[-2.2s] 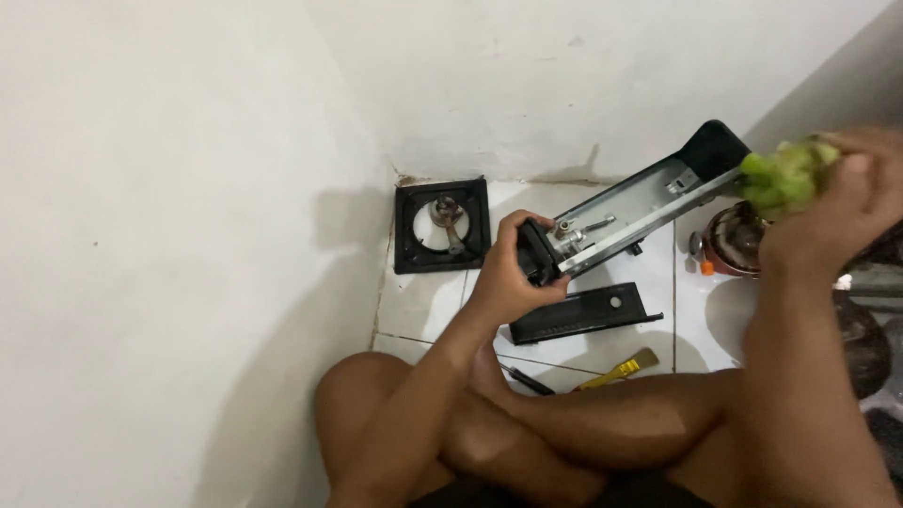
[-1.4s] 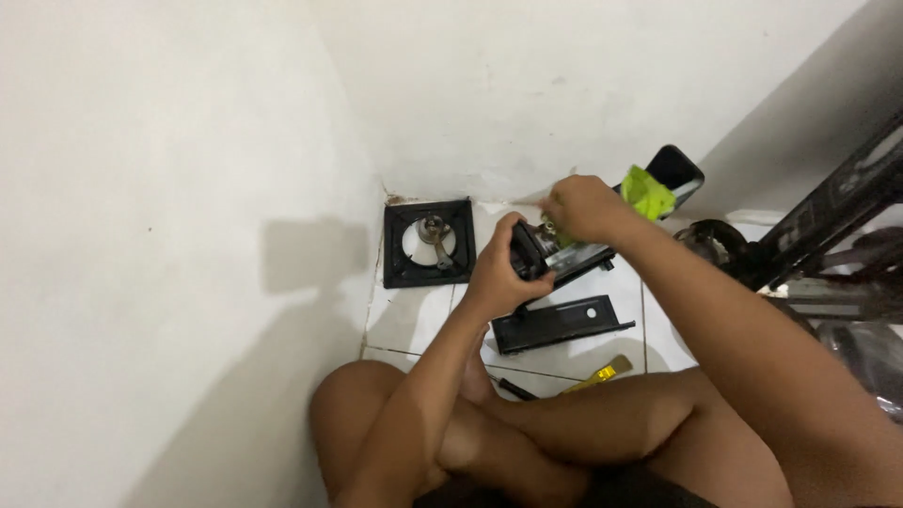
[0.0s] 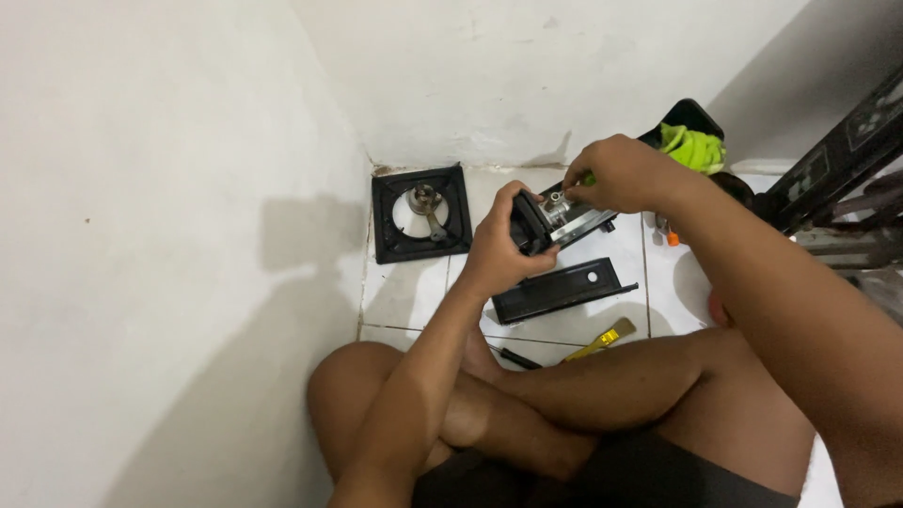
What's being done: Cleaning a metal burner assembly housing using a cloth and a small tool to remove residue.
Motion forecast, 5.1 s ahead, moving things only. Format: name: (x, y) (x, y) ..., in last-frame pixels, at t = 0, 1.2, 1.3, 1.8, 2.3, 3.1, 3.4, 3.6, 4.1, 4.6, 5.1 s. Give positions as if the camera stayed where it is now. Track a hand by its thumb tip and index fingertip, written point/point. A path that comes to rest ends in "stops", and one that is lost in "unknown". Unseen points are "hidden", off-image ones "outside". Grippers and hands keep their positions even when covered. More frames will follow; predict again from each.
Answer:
black metal portable stove housing: (590, 212) (634, 152) (633, 151) (577, 202) (623, 160) (586, 155) (588, 157) (587, 159) (570, 153) (549, 149) (553, 150)
lime green cloth: (689, 150) (561, 182) (554, 190) (564, 150) (538, 182) (616, 270) (570, 272) (565, 269) (579, 252) (593, 241) (595, 245)
left hand: (556, 254)/(526, 193) (554, 245)/(520, 187) (553, 247)/(517, 184) (549, 240)/(512, 179) (552, 245)/(512, 182) (560, 238)/(515, 185) (523, 210)/(525, 179) (527, 207)/(528, 184) (538, 225)/(533, 209) (546, 230)/(534, 214) (556, 224)/(542, 216)
right hand: (577, 195)/(575, 194) (550, 199)/(549, 172) (543, 199)/(545, 182) (570, 124)/(567, 114) (536, 181)/(546, 180) (635, 212)/(610, 217) (582, 199)/(605, 194) (579, 203)/(604, 191) (565, 230)/(567, 211) (576, 222)/(577, 198) (583, 225)/(596, 193)

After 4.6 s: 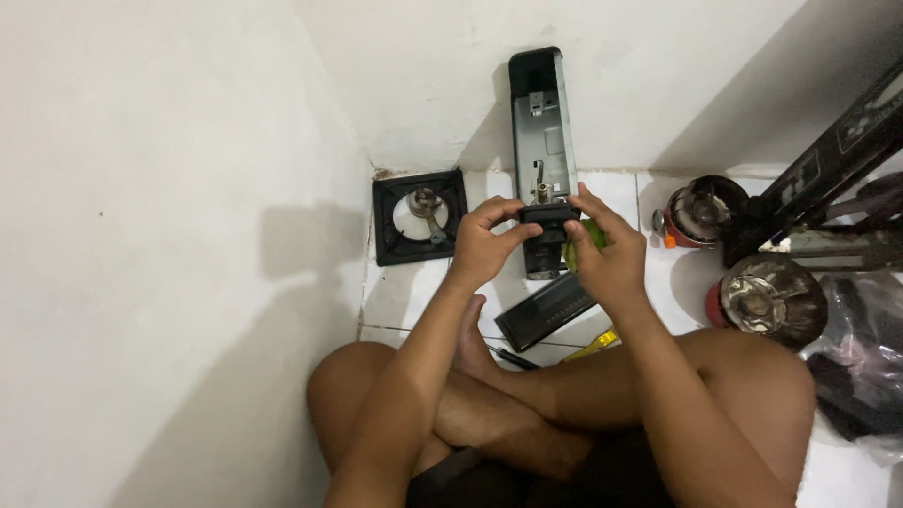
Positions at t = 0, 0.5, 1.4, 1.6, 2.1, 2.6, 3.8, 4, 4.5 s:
black metal portable stove housing: (542, 150) (546, 151) (555, 145) (560, 147) (559, 144) (562, 144) (580, 139) stops
lime green cloth: (586, 241) (588, 244) (671, 316) stops
black vented cover panel: (547, 310) (547, 310) (575, 298) (577, 294) (646, 262) (725, 237) (840, 202) (883, 179) outside
left hand: (540, 230)/(528, 215) (549, 224)/(535, 217) (542, 216)/(532, 204) (540, 212)/(533, 201) (532, 210)/(528, 202) (530, 221)/(529, 200) (573, 204)/(560, 190) (578, 201)/(561, 193) (587, 209)/(564, 192)
right hand: (569, 222)/(569, 199) (576, 225)/(589, 193) (571, 321)/(557, 311) (577, 315)/(574, 320) (650, 295)/(643, 279) (700, 243)/(698, 226) (799, 183)/(731, 180) (807, 170)/(731, 156) (778, 179)/(717, 141)

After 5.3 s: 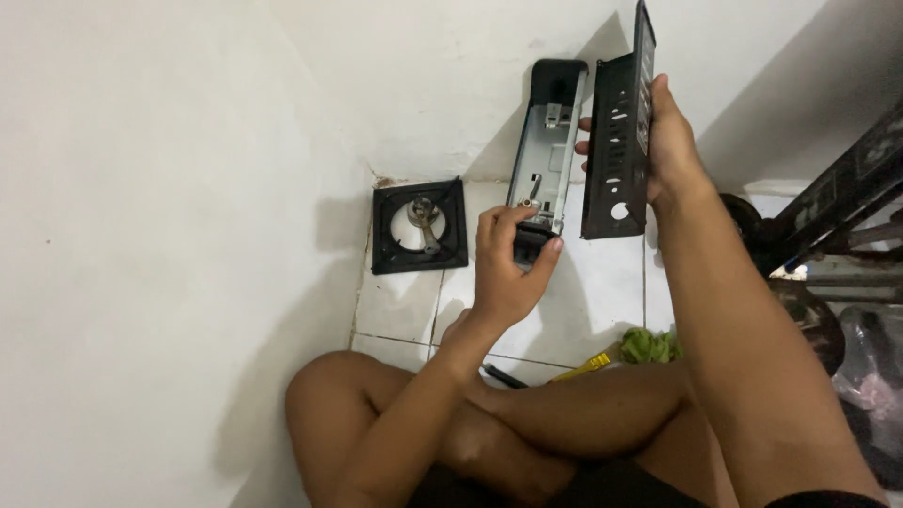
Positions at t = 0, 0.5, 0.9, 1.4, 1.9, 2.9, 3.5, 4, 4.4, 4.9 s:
black metal portable stove housing: (546, 158) (534, 158) (520, 161) (514, 168) (511, 172) (509, 165) (506, 162) (520, 212) (527, 211) (532, 207)
black vented cover panel: (619, 138) (605, 127) (606, 131) (583, 132) (568, 133) (563, 133) (557, 132) (546, 136) (555, 140) (561, 137)
left hand: (556, 244)/(535, 211) (554, 246)/(531, 208) (553, 249)/(537, 220) (551, 252)/(535, 221) (552, 257)/(540, 225) (555, 255)/(539, 227) (562, 255)/(536, 228) (561, 255)/(544, 230) (563, 254)/(547, 228) (567, 247)/(553, 227)
right hand: (669, 78)/(607, 91) (637, 70)/(590, 95) (635, 63)/(592, 95) (607, 76)/(583, 94) (608, 73)/(588, 96) (608, 72)/(607, 89) (604, 70)/(609, 86) (593, 65)/(604, 78) (605, 70)/(614, 78) (609, 74)/(602, 77)

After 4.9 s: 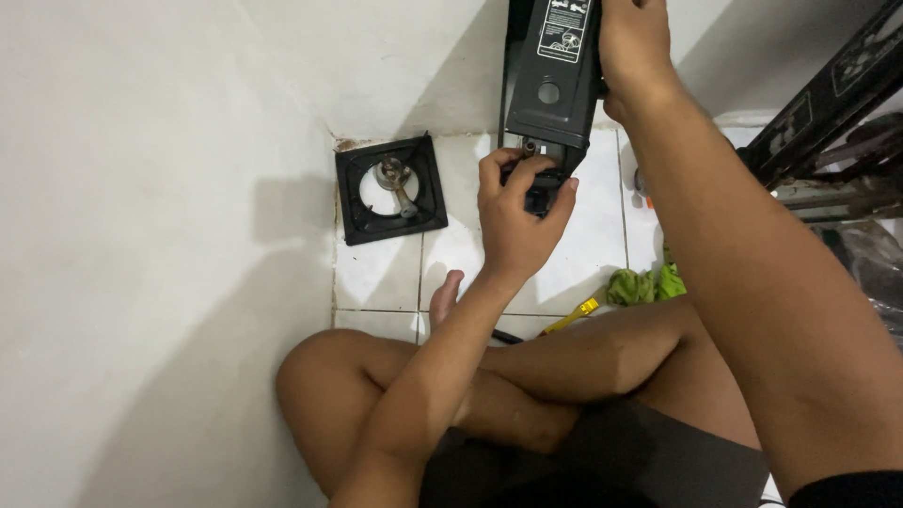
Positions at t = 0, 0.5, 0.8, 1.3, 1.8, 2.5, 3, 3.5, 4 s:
black metal portable stove housing: (531, 145) (527, 145) (510, 110) (524, 106) (539, 105) (533, 108) (527, 114) (521, 115) (530, 113)
black vented cover panel: (556, 65) (550, 65) (555, 64) (660, 104) (607, 216) (616, 217) (645, 232) stops
left hand: (570, 187)/(554, 166) (567, 186)/(553, 172) (566, 183)/(554, 171) (554, 188)/(539, 154) (571, 198)/(520, 150) (559, 196)/(492, 176) (557, 194)/(486, 169) (547, 199)/(481, 171) (551, 205)/(488, 175)
right hand: outside outside outside/(586, 12) (708, 42)/(653, 52) (599, 188)/(621, 186) (593, 175)/(613, 162) (544, 217)/(543, 213) (540, 222)/(537, 202) (558, 194)/(563, 181)

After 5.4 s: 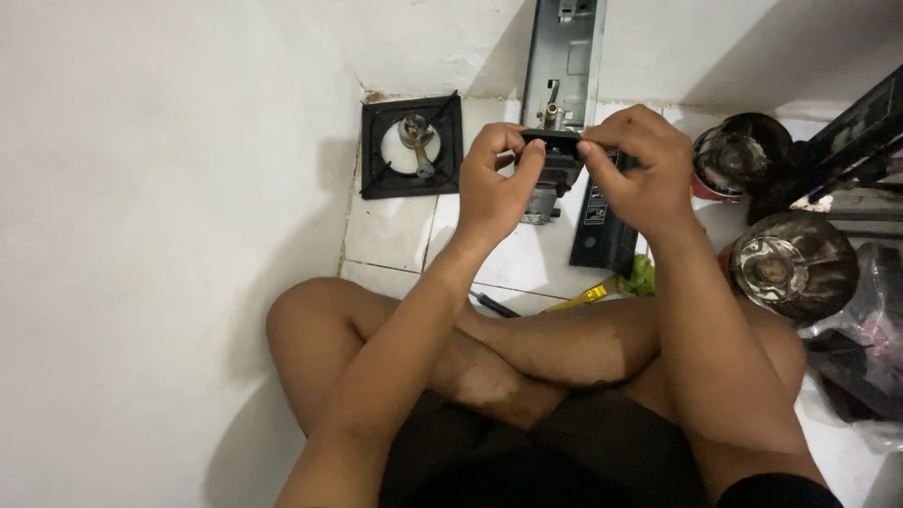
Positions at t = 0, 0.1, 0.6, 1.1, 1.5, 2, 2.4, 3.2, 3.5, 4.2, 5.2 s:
lime green cloth: (639, 277) (639, 277) (639, 277) (639, 277) (646, 271) hidden (727, 149) (602, 182) (628, 149) (613, 182) (549, 57)
left hand: (540, 142)/(525, 163) (537, 141)/(523, 161) (541, 148)/(522, 154) (538, 150)/(534, 140) (539, 147)/(537, 144) (546, 142)/(537, 141) (549, 141)/(546, 137) (548, 141)/(552, 141) (545, 136)/(549, 137) (561, 142)/(563, 145) (563, 162)/(562, 167)
right hand: (582, 140)/(582, 137) (585, 136)/(580, 138) (695, 258)/(725, 282) (707, 286)/(696, 268) (675, 294)/(682, 295) (749, 239)/(747, 252) (727, 130)/(722, 133) (589, 146)/(611, 154) (653, 111)/(677, 118) (600, 142)/(597, 142) outside

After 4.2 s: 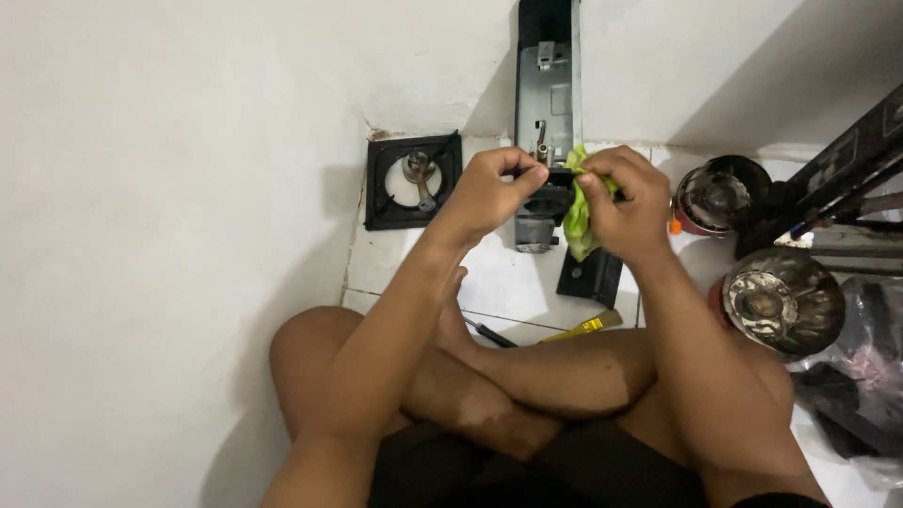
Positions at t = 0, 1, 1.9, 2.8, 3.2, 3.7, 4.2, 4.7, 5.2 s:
black metal portable stove housing: (546, 113) (530, 113) (598, 170) (504, 176) (490, 153) (447, 152) (417, 150) (420, 122) (583, 183)
lime green cloth: (580, 209) (558, 117) (660, 95) (598, 276) (492, 234) (625, 207) (503, 202) (823, 375) outside
left hand: (543, 173)/(545, 175) (545, 191)/(545, 196) (557, 221)/(558, 185) (514, 215)/(517, 208) (525, 220)/(518, 220) (506, 211)/(490, 224) (499, 204)/(477, 233) (512, 215)/(500, 213) (449, 104)/(487, 62)
right hand: (580, 173)/(577, 173) (574, 37)/(575, 33) (678, 110)/(719, 23) (713, 286)/(719, 283) (587, 236)/(612, 237) (780, 198)/(761, 140) (555, 170)/(555, 160) outside outside

